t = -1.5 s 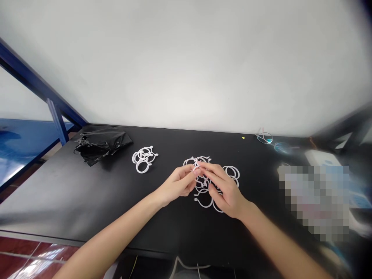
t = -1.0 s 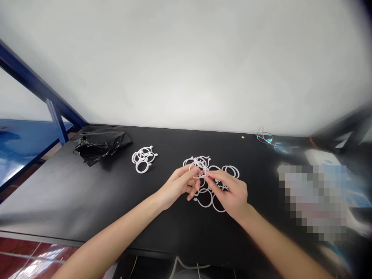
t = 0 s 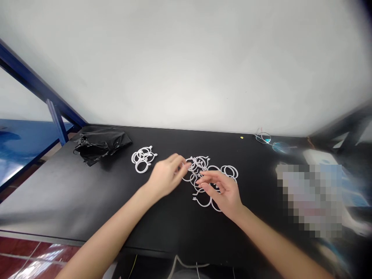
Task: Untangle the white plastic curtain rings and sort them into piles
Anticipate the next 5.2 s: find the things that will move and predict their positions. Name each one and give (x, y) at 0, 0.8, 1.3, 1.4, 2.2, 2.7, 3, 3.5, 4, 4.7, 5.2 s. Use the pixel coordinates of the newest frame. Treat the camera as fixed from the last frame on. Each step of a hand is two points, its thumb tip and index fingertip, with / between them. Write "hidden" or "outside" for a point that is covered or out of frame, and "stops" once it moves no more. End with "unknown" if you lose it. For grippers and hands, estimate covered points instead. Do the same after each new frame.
white plastic curtain ring: (203, 198) (202, 200) (196, 197) (196, 197) (196, 182) (176, 163) (157, 160) (128, 155) stops
white plastic curtain ring: (187, 174) (187, 174) (187, 174) (187, 174) (187, 174) (187, 174) (187, 174) (187, 174) (188, 175) (193, 183) (191, 184)
left hand: (187, 163)/(185, 168) (153, 147)/(149, 150) (190, 172)/(189, 174) (191, 173)/(190, 176) (199, 192)/(207, 176) (180, 169)/(183, 156) (154, 162)/(154, 153) (182, 175)/(185, 162) (186, 178)/(187, 181) (198, 189)/(199, 177) (199, 195)/(200, 183)
right hand: (202, 184)/(200, 176) (195, 194)/(196, 191) (193, 198)/(193, 199) (193, 197)/(192, 200) (206, 181)/(202, 181) (204, 183)/(206, 166) (206, 182)/(203, 179) (210, 180)/(205, 182) (210, 180)/(206, 182) (204, 183)/(202, 184) (202, 186)/(199, 187)

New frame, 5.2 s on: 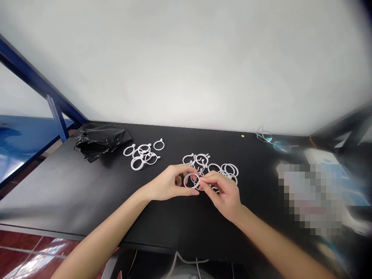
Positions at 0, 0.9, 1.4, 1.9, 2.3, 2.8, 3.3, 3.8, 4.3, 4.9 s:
white plastic curtain ring: (192, 181) (156, 149) stops
white plastic curtain ring: (188, 160) (188, 160) (189, 160) (185, 153) (189, 171) (190, 181) (191, 181) (192, 182) hidden hidden
left hand: (200, 192)/(200, 180) (159, 151)/(158, 145) (187, 169)/(192, 165) (187, 161)/(190, 161) (190, 163)/(190, 175) (199, 178)/(200, 171) (194, 179)/(191, 192) (202, 188)/(198, 176) (157, 157)/(152, 152) (190, 185)/(195, 172)
right hand: (203, 183)/(199, 184) (207, 180)/(202, 179) (208, 178)/(203, 180) (208, 177)/(205, 175) (204, 178)/(201, 170) (201, 187)/(199, 188) (198, 192)/(196, 197) (203, 180)/(199, 179) (207, 179)/(201, 178) (207, 178)/(201, 179)

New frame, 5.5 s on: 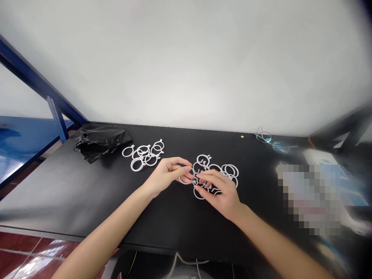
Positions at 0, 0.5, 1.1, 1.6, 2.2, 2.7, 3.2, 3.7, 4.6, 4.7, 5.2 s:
white plastic curtain ring: (186, 176) (188, 181) (185, 174) (182, 168) (169, 164) (161, 161) stops
white plastic curtain ring: (203, 160) (203, 160) (203, 160) (203, 160) (203, 160) (206, 155) (204, 156) (192, 197) (170, 183) (168, 181) (159, 175)
left hand: (192, 168)/(192, 166) (199, 177)/(199, 177) (199, 179)/(197, 186) (187, 164)/(188, 169) (183, 163)/(186, 158) (195, 174)/(199, 171) (200, 180)/(204, 171) (195, 207)/(201, 190) (170, 160)/(165, 161) (177, 161)/(174, 163) (202, 196)/(207, 178)
right hand: (199, 186)/(196, 179) (201, 184)/(198, 184) (201, 187)/(199, 191) (210, 176)/(207, 177) (214, 160)/(208, 158) (213, 156)/(212, 155) (213, 161)/(211, 159) (195, 204)/(187, 206) (220, 154)/(220, 153) (219, 155)/(219, 153) (234, 164)/(236, 164)

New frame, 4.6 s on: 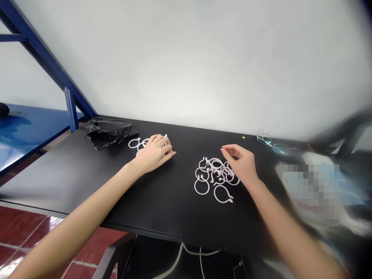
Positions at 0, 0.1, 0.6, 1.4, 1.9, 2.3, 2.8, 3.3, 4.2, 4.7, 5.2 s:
white plastic curtain ring: (177, 167) (175, 166) (166, 161) stops
white plastic curtain ring: hidden hidden (235, 168) (229, 156) (205, 176) (195, 176) (196, 175) (174, 157) (170, 157) stops
white plastic curtain ring: hidden hidden hidden hidden hidden hidden hidden hidden (205, 174) (194, 176) (166, 153)
left hand: (175, 152)/(170, 154) (183, 152)/(179, 154) (205, 186)/(209, 171) (206, 192)/(211, 178) (212, 190)/(211, 169) (202, 172)/(190, 180) (200, 175)/(196, 177) (182, 154)/(178, 158) (211, 187)/(214, 167) (206, 190)/(204, 178) (176, 159)/(173, 151)
right hand: (223, 149)/(223, 148) (222, 150)/(222, 149) (236, 161)/(238, 162) (230, 151)/(233, 153) (203, 166)/(205, 169) (202, 170)/(201, 176) (200, 179)/(198, 178) (226, 152)/(224, 147) (193, 176)/(195, 176) (203, 173)/(201, 176) (220, 157)/(215, 155)

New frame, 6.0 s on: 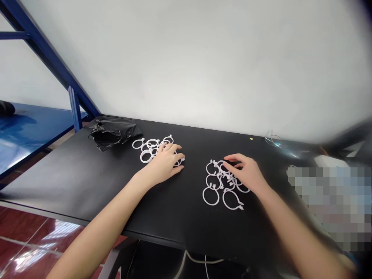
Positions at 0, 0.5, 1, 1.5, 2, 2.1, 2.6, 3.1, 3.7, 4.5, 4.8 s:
white plastic curtain ring: (224, 165) (228, 157) (209, 177) (205, 180) (156, 155) hidden hidden hidden hidden hidden hidden
white plastic curtain ring: (211, 196) (211, 196) (211, 196) (211, 196) (211, 196) (211, 196) (211, 196) (211, 159) (203, 162) stops
white plastic curtain ring: (212, 168) (212, 168) (212, 168) (212, 168) (212, 168) (212, 168) (212, 169) (211, 170) (208, 173) (216, 161) (213, 162)
left hand: (182, 165)/(183, 159) (203, 174)/(205, 157) (216, 194)/(217, 174) (211, 195)/(215, 177) (158, 162)/(162, 151) (162, 161)/(165, 149) (209, 189)/(212, 174) (213, 177)/(219, 161) (206, 163)/(209, 158) (205, 165)/(201, 170) (206, 172)/(198, 161)
right hand: (225, 162)/(225, 160) (230, 155)/(232, 157) (220, 171)/(216, 165) (213, 176)/(211, 178) (229, 165)/(225, 162) (233, 160)/(229, 159) (216, 167)/(214, 172) (216, 171)/(206, 163) (213, 175)/(208, 168) (220, 166)/(223, 169) (219, 167)/(217, 169)

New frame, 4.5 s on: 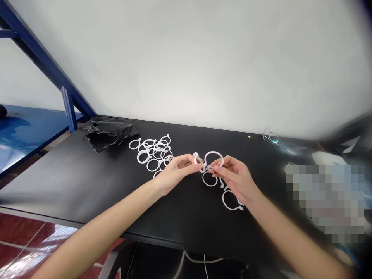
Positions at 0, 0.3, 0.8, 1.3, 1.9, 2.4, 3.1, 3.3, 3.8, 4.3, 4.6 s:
white plastic curtain ring: (198, 161) (198, 161) (203, 172) (189, 167) hidden hidden hidden hidden hidden hidden hidden
white plastic curtain ring: (213, 160) (210, 161) (206, 163) (202, 166) (202, 166) (202, 166) (202, 166) (202, 166) (201, 169) (199, 173) (200, 178)
white plastic curtain ring: (210, 178) (210, 178) (210, 178) (210, 178) (212, 182) (203, 178) (180, 166) (174, 162) hidden hidden hidden
left hand: (202, 164)/(198, 169) (204, 170)/(195, 160) (206, 186)/(203, 163) (192, 178)/(193, 159) (192, 176)/(198, 167) (204, 170)/(206, 177) (213, 189)/(204, 186) (186, 168)/(177, 159) (204, 184)/(202, 161) (202, 168)/(202, 170) (210, 176)/(206, 181)
right hand: (217, 165)/(221, 167) (216, 165)/(215, 168) (212, 172)/(207, 169) (208, 177)/(207, 160) (207, 177)/(206, 179) (209, 176)/(207, 172) (211, 181)/(208, 183) (207, 174)/(207, 158) (205, 177)/(202, 178) (208, 175)/(205, 173) (207, 179)/(206, 179)

